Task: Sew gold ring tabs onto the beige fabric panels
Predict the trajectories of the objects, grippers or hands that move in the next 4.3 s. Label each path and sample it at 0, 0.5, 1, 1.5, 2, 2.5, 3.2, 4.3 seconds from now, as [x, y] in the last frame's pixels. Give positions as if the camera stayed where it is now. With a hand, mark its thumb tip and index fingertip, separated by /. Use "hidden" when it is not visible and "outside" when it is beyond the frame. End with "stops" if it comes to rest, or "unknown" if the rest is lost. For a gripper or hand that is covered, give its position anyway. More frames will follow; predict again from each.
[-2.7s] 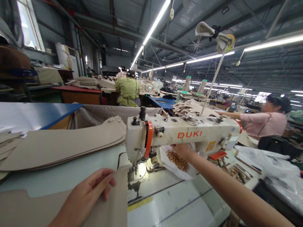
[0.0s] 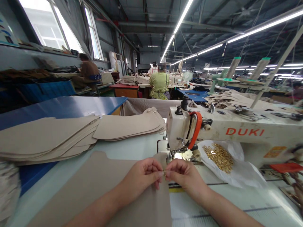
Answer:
beige fabric panel: [107, 184] [107, 184] [107, 184] [107, 184] [107, 184] [107, 184] [102, 193] [102, 199]
small beige fabric strip: [162, 173] [160, 177] [160, 173] [164, 172] [163, 171] [164, 171] [168, 169] [167, 168]
left hand: [165, 173]/[161, 173] [165, 176]/[161, 175] [158, 175]/[158, 174] [162, 172]/[158, 171] [163, 172]/[160, 170] [162, 172]/[159, 173] [155, 178]/[159, 168] [163, 171]/[165, 179]
right hand: [165, 173]/[166, 174] [164, 174]/[165, 175] [164, 184]/[163, 174] [167, 173]/[168, 176] [167, 173]/[168, 172] [167, 172]/[167, 176] [171, 173]/[170, 174] [169, 170]/[169, 175]

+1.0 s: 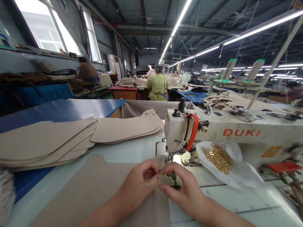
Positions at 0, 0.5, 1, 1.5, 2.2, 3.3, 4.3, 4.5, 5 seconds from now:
beige fabric panel: [107, 188] [107, 188] [107, 188] [107, 188] [100, 198] [100, 204] [101, 199] [103, 197] [104, 196]
small beige fabric strip: [159, 176] [163, 174] [162, 174] [163, 173] [167, 172] [167, 170] [166, 179] [167, 178] hidden
left hand: [157, 178]/[157, 177] [161, 174]/[156, 174] [162, 174]/[159, 173] [161, 175]/[158, 175] [154, 181]/[158, 170] [162, 174]/[164, 181] [163, 174]/[165, 180] [163, 174]/[166, 179] [166, 173]/[167, 179]
right hand: [163, 187]/[162, 176] [166, 175]/[167, 178] [165, 175]/[167, 175] [166, 174]/[166, 179] [170, 176]/[170, 177] [168, 172]/[168, 177] [168, 201]/[168, 203] stops

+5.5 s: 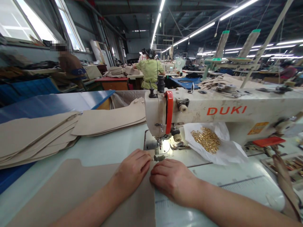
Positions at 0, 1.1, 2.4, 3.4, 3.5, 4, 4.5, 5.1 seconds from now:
beige fabric panel: [90, 187] [74, 202] [105, 167] [106, 167] [106, 167] [101, 176] [103, 174] [105, 170]
left hand: [151, 159]/[153, 164] [149, 163]/[154, 165] [159, 147]/[163, 149] [159, 146]/[162, 149] [159, 147]/[162, 149] [158, 151]/[162, 150] [157, 154]/[161, 152] [156, 152]/[161, 148]
right hand: [153, 185]/[153, 186] [152, 177]/[152, 174] [162, 160]/[161, 158] [162, 159]/[161, 157] [162, 159]/[161, 157] [161, 166]/[159, 162] [161, 165]/[160, 164] [161, 163]/[160, 161]

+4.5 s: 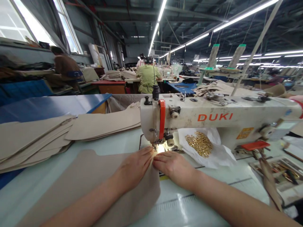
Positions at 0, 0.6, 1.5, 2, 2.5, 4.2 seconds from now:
beige fabric panel: [97, 180] [98, 176] [101, 175] [66, 215] outside [104, 127]
beige fabric panel: [24, 135] [24, 135] [24, 135] [24, 135] [24, 135] outside
left hand: [151, 159]/[156, 157] [151, 157]/[156, 153] [152, 155]/[157, 151] [138, 178]/[147, 167] outside outside
right hand: [156, 170]/[154, 169] [155, 167]/[154, 166] [155, 166]/[154, 164] [145, 188]/[144, 189] [150, 191]/[138, 187] [152, 177]/[148, 176]

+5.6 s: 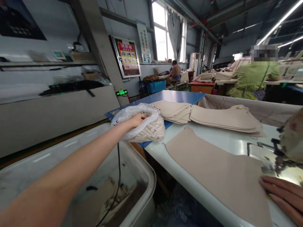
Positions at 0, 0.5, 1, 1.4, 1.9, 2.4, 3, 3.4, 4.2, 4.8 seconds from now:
beige fabric panel: hidden hidden [217, 168] [224, 172] [219, 140] stops
small beige fabric strip: hidden hidden hidden [239, 151] [284, 168] [279, 164] [272, 161] [271, 162] [277, 165] [281, 169]
small gold ring: hidden hidden hidden hidden hidden hidden hidden hidden outside [295, 174]
left hand: [150, 120]/[148, 119] [148, 115]/[146, 119] [149, 105]/[148, 110] [240, 149]/[231, 154] [293, 169]/[281, 171] [279, 165]/[267, 166] [279, 164]/[266, 163] [279, 165]/[265, 164] [277, 165]/[272, 166] [278, 169]/[278, 172]

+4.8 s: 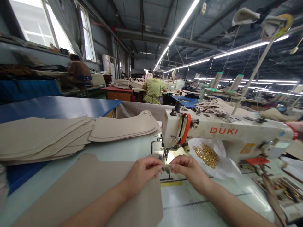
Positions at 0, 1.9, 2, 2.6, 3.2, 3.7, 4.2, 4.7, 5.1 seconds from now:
beige fabric panel: [97, 186] [97, 186] [97, 186] [97, 186] [97, 186] [97, 186] [97, 186] [93, 193] [100, 200]
small beige fabric strip: [165, 166] hidden [157, 165] [162, 169] [162, 168] [162, 166] [161, 166] [165, 168] [164, 168]
small gold ring: [170, 165] hidden [165, 165] [162, 168] [162, 166] [160, 166] [159, 166] [161, 167] [160, 169]

